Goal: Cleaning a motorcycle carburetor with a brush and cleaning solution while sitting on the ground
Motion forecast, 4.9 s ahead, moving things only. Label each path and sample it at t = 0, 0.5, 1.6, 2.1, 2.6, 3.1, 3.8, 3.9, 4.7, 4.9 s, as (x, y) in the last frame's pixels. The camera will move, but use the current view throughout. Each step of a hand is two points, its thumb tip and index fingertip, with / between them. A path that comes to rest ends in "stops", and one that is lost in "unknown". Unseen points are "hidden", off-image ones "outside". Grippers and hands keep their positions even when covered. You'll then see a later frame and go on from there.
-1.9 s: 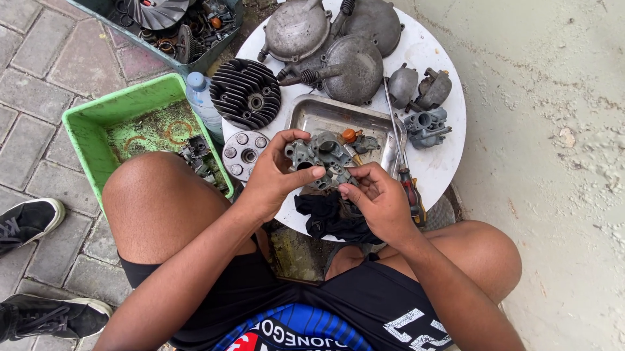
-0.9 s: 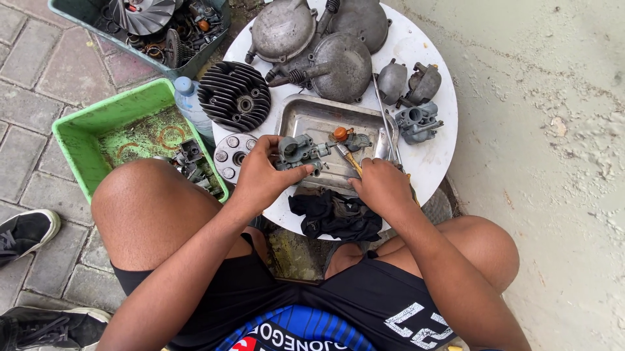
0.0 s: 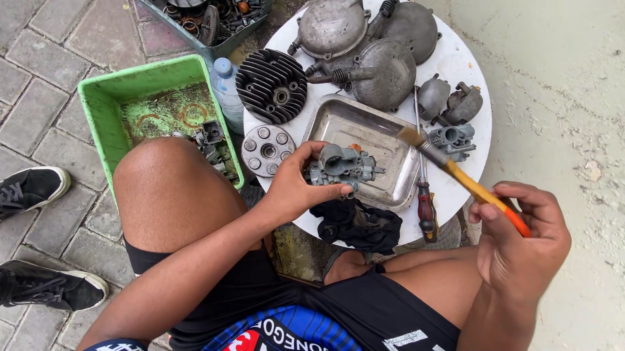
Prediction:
grey metal carburetor body: (340, 168) (343, 168) (349, 176) (348, 173) (349, 172) (351, 175) (343, 172) stops
paintbrush with yellow and orange handle: (463, 178) (399, 209) (378, 198) (375, 202) (375, 209) (383, 208) (381, 197) (381, 205) (386, 194) (387, 195)
left hand: (349, 189)/(334, 154) (354, 190)/(337, 154) (361, 204)/(349, 165) (359, 197)/(347, 160) (357, 196)/(346, 157) (357, 201)/(344, 160) (354, 192)/(338, 156) (350, 190)/(335, 152) (352, 185)/(338, 155) (353, 174)/(343, 153)
right hand: (483, 206)/(504, 193) (417, 230)/(426, 224) (378, 217)/(373, 207) (370, 224)/(364, 216) (372, 228)/(367, 220) (379, 227)/(375, 220) (377, 215)/(374, 206) (378, 221)/(375, 215) (382, 207)/(379, 196) (387, 208)/(384, 197)

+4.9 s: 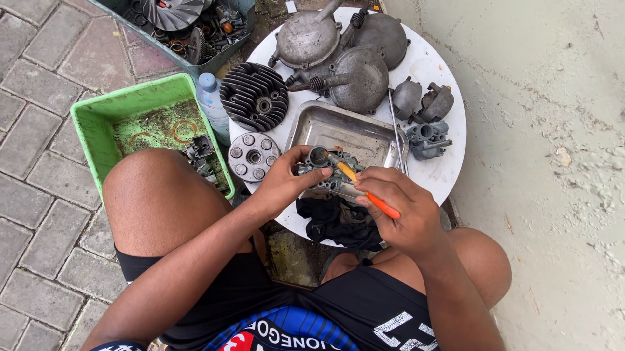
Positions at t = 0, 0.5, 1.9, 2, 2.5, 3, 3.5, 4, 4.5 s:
grey metal carburetor body: (323, 167) (315, 159) (321, 162) (320, 162) (318, 166) (327, 175) (327, 177) stops
paintbrush with yellow and orange handle: (356, 181) (364, 199) (352, 199) (353, 200) (385, 191) (392, 192) (380, 206) (373, 196) (360, 209)
left hand: (330, 170)/(321, 152) (297, 145)/(308, 141) (300, 147)/(309, 144) (304, 149)/(308, 142) (330, 174)/(318, 147) (338, 185)/(328, 158) (334, 190)/(330, 161) (337, 194)/(338, 159) (329, 200)/(335, 157)
right hand: (357, 194)/(355, 185) (369, 221)/(366, 213) (350, 217)/(346, 206) (356, 220)/(351, 211) (400, 211)/(395, 201) (409, 201)/(404, 197) (392, 219)/(385, 209) (377, 198)/(375, 196) (364, 207)/(360, 207)

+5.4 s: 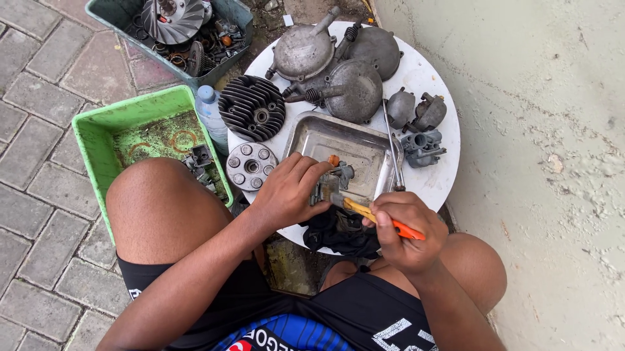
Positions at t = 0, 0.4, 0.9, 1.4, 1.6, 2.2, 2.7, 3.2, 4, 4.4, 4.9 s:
grey metal carburetor body: (329, 184) (327, 186) (328, 183) (327, 183) (327, 182) (330, 184) (329, 184) (319, 176) (310, 168) (309, 169) (314, 164)
paintbrush with yellow and orange handle: (369, 214) (368, 200) (369, 200) (373, 195) (371, 202) (359, 216) (366, 208) (380, 197) (384, 198) (381, 197) (396, 182)
left hand: (328, 198)/(330, 166) (331, 200)/(333, 167) (331, 198)/(331, 163) (333, 196)/(330, 160) (335, 200)/(333, 160) (338, 206)/(332, 160) (337, 203)/(331, 163) (336, 187)/(317, 151) (295, 150)/(324, 153) (282, 135)/(321, 144) (329, 200)/(319, 152)
right hand: (380, 212)/(376, 214) (376, 199)/(373, 199) (385, 192)/(376, 198) (394, 188)/(384, 194) (391, 196)/(380, 200) (365, 214)/(362, 213) (374, 204)/(370, 207) (395, 204)/(391, 203) (408, 207)/(402, 202) (401, 208)/(395, 203) (432, 194)/(420, 190)

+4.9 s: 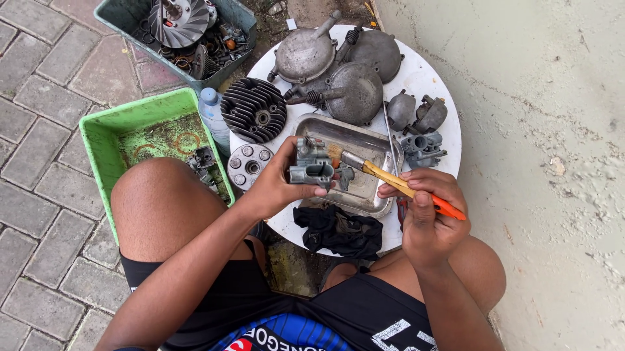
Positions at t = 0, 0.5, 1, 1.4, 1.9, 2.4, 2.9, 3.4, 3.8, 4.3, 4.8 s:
grey metal carburetor body: (311, 164) (314, 176) (316, 176) (319, 178) (316, 171) (316, 173) (317, 171) (323, 175) (323, 173) (316, 171) (313, 171)
paintbrush with yellow and orange handle: (392, 180) (387, 201) (396, 199) (404, 201) (388, 215) (387, 211) (395, 211) (349, 223) (348, 229) (335, 224) (365, 215)
left hand: (327, 199)/(317, 151) (323, 199)/(318, 151) (328, 207)/(323, 152) (329, 201)/(328, 163) (328, 186)/(325, 155) (329, 187)/(326, 155) (315, 173)/(319, 165) (323, 184)/(340, 157) (323, 179)/(337, 156) (311, 173)/(333, 149) (308, 179)/(329, 153)
right hand: (426, 193)/(416, 189) (399, 226)/(395, 214) (426, 211)/(412, 203) (438, 206)/(423, 206) (417, 217)/(409, 218) (413, 220)/(405, 219) (427, 214)/(413, 215) (353, 240)/(351, 230) (350, 252)/(350, 243) (336, 254)/(334, 240) (378, 236)/(376, 227)

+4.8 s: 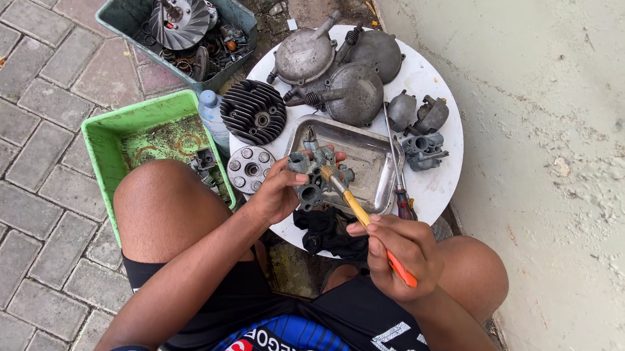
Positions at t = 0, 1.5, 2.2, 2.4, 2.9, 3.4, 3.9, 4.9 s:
grey metal carburetor body: (312, 173) (315, 180) (312, 175) (314, 174) (315, 175) (315, 179) stops
paintbrush with yellow and orange handle: (363, 217) (382, 214) (371, 230) (360, 224) (378, 225) (369, 232) (361, 238) (354, 239)
left hand: (307, 180)/(328, 154) (307, 185)/(318, 165) (305, 169)/(333, 165) (303, 161)/(331, 163) (328, 196)/(313, 158) (324, 201)/(316, 153) (313, 185)/(326, 179) (310, 179)/(326, 180)
right hand: (377, 238)/(375, 230) (408, 228)/(397, 223) (396, 241)/(389, 234) (374, 246)/(369, 239) (403, 241)/(397, 233) (391, 261)/(384, 247) (382, 263)/(374, 252) (370, 266)/(357, 259)

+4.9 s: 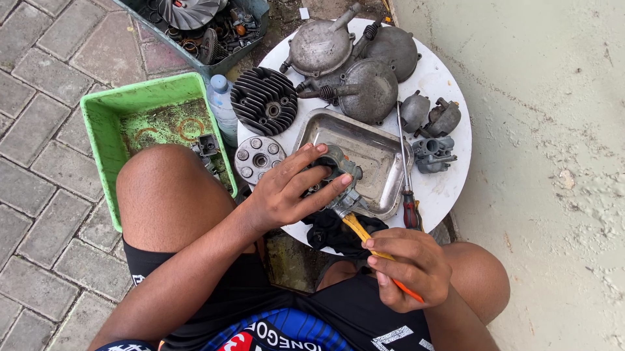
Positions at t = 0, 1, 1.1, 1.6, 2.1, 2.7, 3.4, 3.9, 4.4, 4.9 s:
paintbrush with yellow and orange handle: (369, 241) (385, 203) (384, 198) (364, 193) (390, 238) (394, 232) (406, 221) (384, 226) (360, 228) (369, 237)
left hand: (327, 176)/(345, 179) (317, 185)/(326, 166) (320, 193)/(321, 167) (335, 186)/(339, 185) (327, 194)/(316, 182) (331, 192)/(327, 182) (331, 201)/(334, 179) (328, 166)/(329, 170) (325, 162)/(323, 172) (323, 154)/(328, 171)
right hand: (385, 269)/(371, 261) (411, 200)/(393, 200) (410, 193)/(394, 195) (387, 187)/(378, 190) (419, 260)/(420, 248) (412, 251)/(411, 241) (439, 230)/(434, 226) (401, 257)/(400, 247) (359, 258)/(366, 252) (382, 263)/(379, 251)

